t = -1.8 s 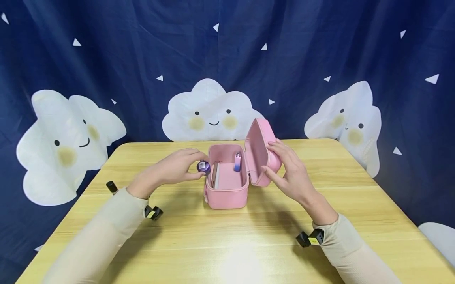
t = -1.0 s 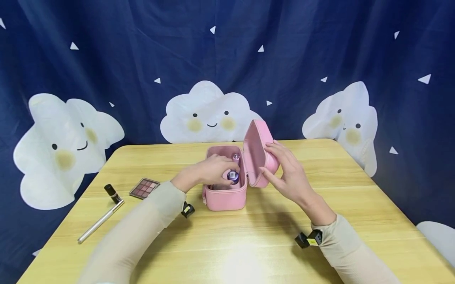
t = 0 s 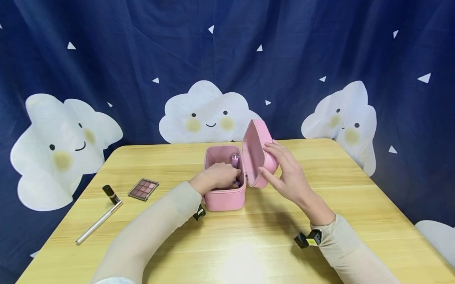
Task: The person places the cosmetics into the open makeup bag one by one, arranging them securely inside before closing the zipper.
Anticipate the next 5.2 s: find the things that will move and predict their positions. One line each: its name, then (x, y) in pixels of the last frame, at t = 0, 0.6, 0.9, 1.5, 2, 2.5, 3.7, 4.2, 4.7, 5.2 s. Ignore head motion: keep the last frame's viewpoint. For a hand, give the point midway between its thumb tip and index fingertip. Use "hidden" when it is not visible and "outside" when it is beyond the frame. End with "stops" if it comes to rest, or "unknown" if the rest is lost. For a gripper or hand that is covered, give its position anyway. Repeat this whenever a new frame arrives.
eyeshadow palette: (144, 189) (144, 189) (144, 189) (144, 189) (144, 189) (144, 189) (148, 188) (159, 174) (181, 163) (205, 156)
left hand: (235, 184) (235, 182) (231, 174) (204, 167) (173, 170) (153, 176) (153, 184) (163, 173) (185, 163) (210, 157)

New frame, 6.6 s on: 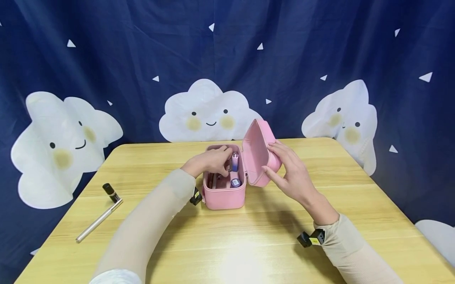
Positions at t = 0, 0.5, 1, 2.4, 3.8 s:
left hand: (228, 167) (232, 164) (231, 167) (222, 176) (219, 179)

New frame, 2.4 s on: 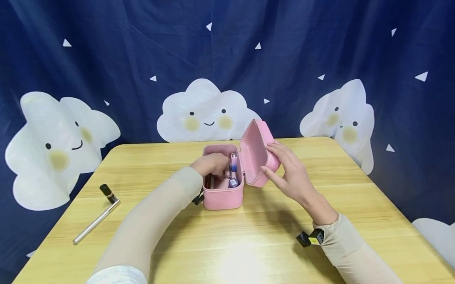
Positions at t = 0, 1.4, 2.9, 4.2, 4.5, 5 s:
left hand: (221, 176) (217, 179) (222, 160) (154, 162) (128, 166) (104, 182)

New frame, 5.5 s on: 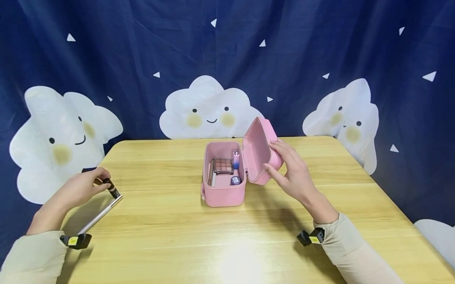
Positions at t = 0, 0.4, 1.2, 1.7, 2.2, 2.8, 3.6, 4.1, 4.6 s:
small black cosmetic tube: (112, 189) (117, 178) (156, 162) (184, 156) (212, 155) (225, 157) (236, 163) stops
left hand: (107, 183) (112, 173) (153, 157) (183, 151) (212, 150) (225, 151) (237, 159) (237, 160) (235, 154)

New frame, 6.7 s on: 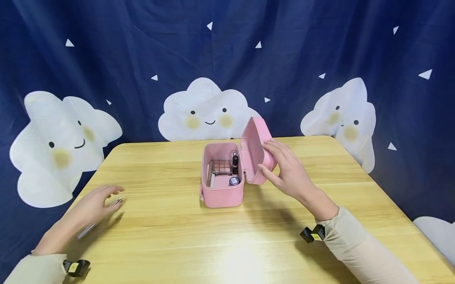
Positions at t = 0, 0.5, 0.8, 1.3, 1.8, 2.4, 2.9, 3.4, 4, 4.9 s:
silver makeup pen: (98, 220) (100, 217) (100, 217) (106, 207) (125, 189) (159, 169) (189, 162) (211, 167) (217, 171) (212, 177)
left hand: (121, 198) (110, 209) (108, 212) (111, 205) (130, 188) (162, 170) (189, 162) (208, 166) (215, 172) (210, 174)

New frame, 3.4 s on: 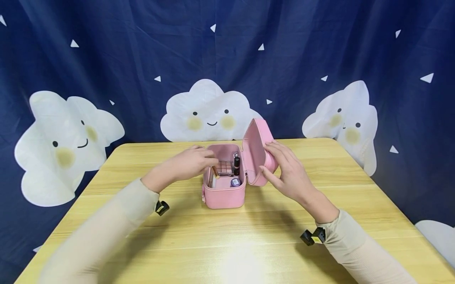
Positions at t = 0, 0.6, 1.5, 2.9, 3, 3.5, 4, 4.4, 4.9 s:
silver makeup pen: (213, 168) (219, 172) (213, 178) (209, 176) (209, 176) (209, 176) hidden hidden hidden
left hand: (210, 167) (217, 173) (212, 175) (204, 178) (204, 178) (205, 178) (204, 178) (203, 177) (204, 172)
right hand: (262, 157) (263, 157) (264, 157) (246, 159) (244, 160) (234, 159) (216, 172) (207, 182) (220, 174)

